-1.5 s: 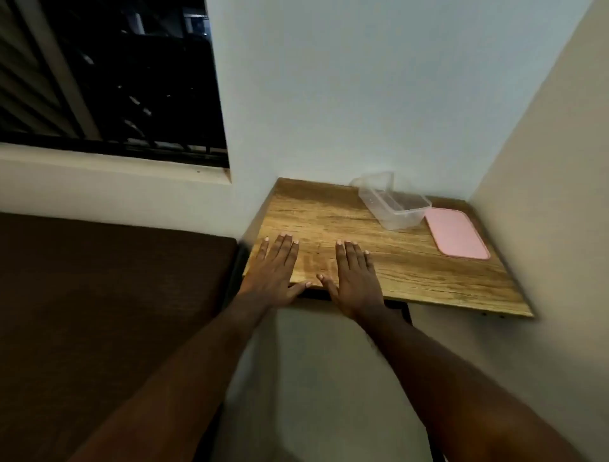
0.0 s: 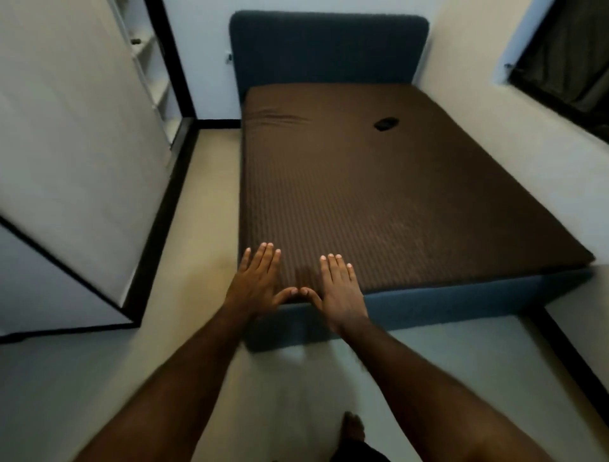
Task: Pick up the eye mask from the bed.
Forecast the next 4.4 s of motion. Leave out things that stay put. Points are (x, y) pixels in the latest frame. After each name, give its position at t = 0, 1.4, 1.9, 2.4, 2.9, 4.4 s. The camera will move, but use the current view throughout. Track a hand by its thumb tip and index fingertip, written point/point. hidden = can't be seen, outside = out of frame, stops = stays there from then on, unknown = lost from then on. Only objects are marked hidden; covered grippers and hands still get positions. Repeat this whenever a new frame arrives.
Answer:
left hand: (295, 286)/(275, 250) (180, 156)/(174, 139) (171, 129)/(171, 116) (200, 82)/(198, 72) (210, 65)/(210, 58) (253, 45)/(263, 47)
right hand: (305, 287)/(324, 255) (189, 155)/(210, 144) (176, 129)/(199, 122) (206, 89)/(225, 86) (211, 72)/(229, 71) (259, 53)/(272, 54)

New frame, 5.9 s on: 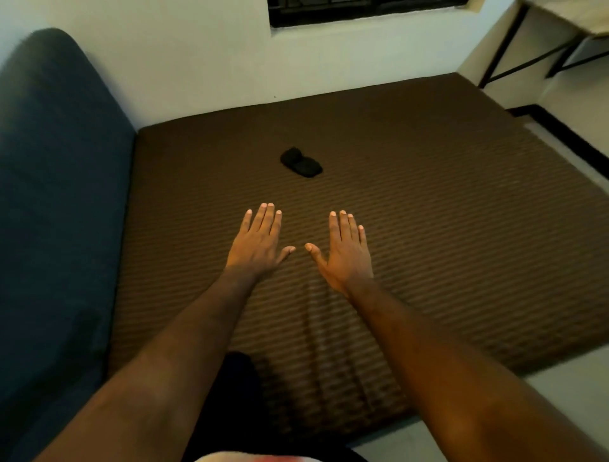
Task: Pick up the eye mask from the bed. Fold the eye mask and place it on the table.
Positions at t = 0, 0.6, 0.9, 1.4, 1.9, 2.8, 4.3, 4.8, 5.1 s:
black eye mask: (301, 163) (301, 163) (301, 163) (301, 163) (301, 163) (298, 177) (357, 244) (355, 270) (351, 277)
left hand: (294, 245)/(277, 209) (287, 202)/(278, 181) (283, 199)/(279, 180) (284, 209)/(282, 194) (290, 188)/(285, 175) (293, 191)/(291, 171) (334, 212)/(323, 218) (325, 236)/(327, 238) (325, 261)/(325, 265)
right hand: (310, 243)/(335, 213) (289, 196)/(312, 179) (286, 197)/(302, 180) (292, 204)/(307, 191) (293, 186)/(301, 174) (300, 186)/(301, 182) (391, 269)/(386, 249) (397, 284)/(395, 276) (382, 280)/(398, 272)

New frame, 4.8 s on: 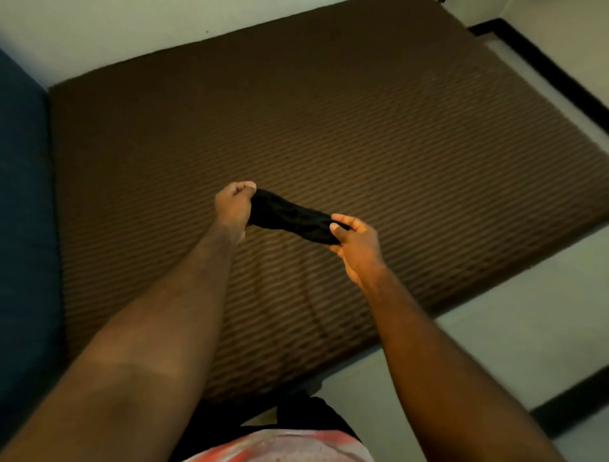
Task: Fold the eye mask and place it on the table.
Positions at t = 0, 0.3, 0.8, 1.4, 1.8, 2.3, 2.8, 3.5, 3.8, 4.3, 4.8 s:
black eye mask: (294, 218) (290, 228) (322, 283) (463, 298) (608, 239) outside outside outside outside outside outside
left hand: (254, 186)/(257, 188) (255, 213)/(256, 217) (270, 274)/(274, 281) (492, 271)/(479, 239) outside outside outside outside outside outside outside
right hand: (333, 227)/(333, 219) (318, 225)/(337, 215) (372, 274)/(377, 280) (478, 277)/(486, 268) outside outside outside outside outside outside outside

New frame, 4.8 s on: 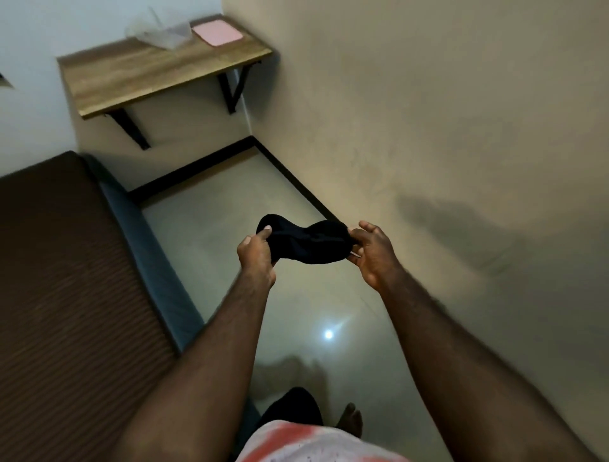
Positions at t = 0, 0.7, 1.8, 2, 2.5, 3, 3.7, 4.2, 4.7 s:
black eye mask: (305, 243) (235, 150) (183, 68) (179, 66) (172, 69) (166, 73) (167, 73) (161, 70) (161, 70)
left hand: (274, 232)/(271, 235) (206, 151)/(204, 158) (155, 68)/(158, 73) (152, 67)/(155, 75) (146, 70)/(145, 76) (139, 73)/(140, 81) (140, 73)/(141, 80) (141, 75)/(135, 73) (142, 77)/(139, 79)
right hand: (348, 233)/(356, 224) (262, 138)/(268, 124) (206, 55)/(208, 52) (201, 53)/(203, 51) (195, 52)/(197, 53) (187, 62)/(188, 61) (192, 60)/(192, 60) (169, 50)/(168, 47) (145, 69)/(153, 69)

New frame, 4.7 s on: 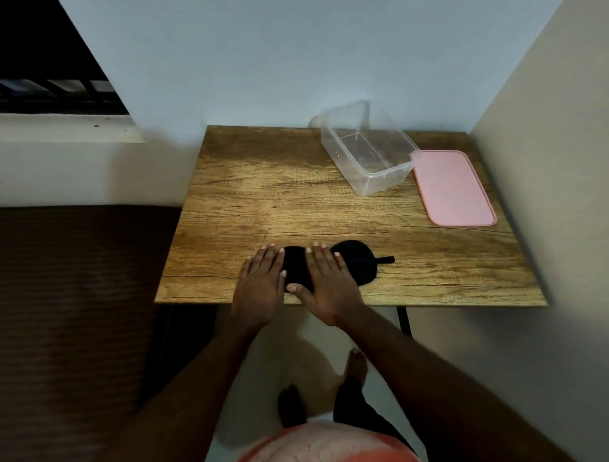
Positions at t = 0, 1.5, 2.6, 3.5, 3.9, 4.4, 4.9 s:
left hand: (283, 272)/(280, 249) (329, 263)/(332, 237) (377, 288)/(373, 257) (373, 284)/(371, 255) (375, 285)/(373, 256) (374, 285)/(371, 256) (369, 289)/(366, 257)
right hand: (291, 283)/(310, 247) (389, 257)/(386, 251) (384, 257)/(382, 264) (382, 254)/(381, 252) (385, 255)/(383, 257) (381, 261)/(386, 253) (378, 271)/(369, 261)

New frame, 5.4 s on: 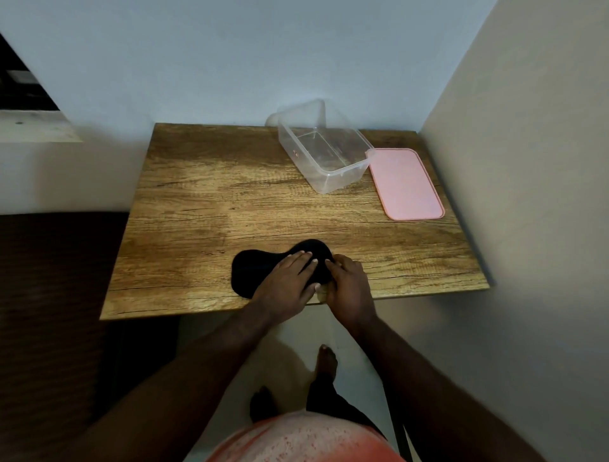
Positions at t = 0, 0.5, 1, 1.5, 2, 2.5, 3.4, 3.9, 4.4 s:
left hand: (318, 281)/(316, 253) (320, 282)/(318, 254) (319, 282)/(311, 250) (320, 283)/(311, 251) (318, 282)/(315, 252) (318, 283)/(314, 254) (316, 283)/(314, 254) (312, 284)/(310, 254) (284, 280)/(271, 251)
right hand: (324, 283)/(327, 263) (323, 286)/(327, 259) (323, 286)/(324, 257) (322, 283)/(324, 256) (321, 286)/(321, 256) (326, 286)/(334, 257) (328, 266)/(327, 256) (322, 264)/(327, 259) (317, 250)/(322, 242)

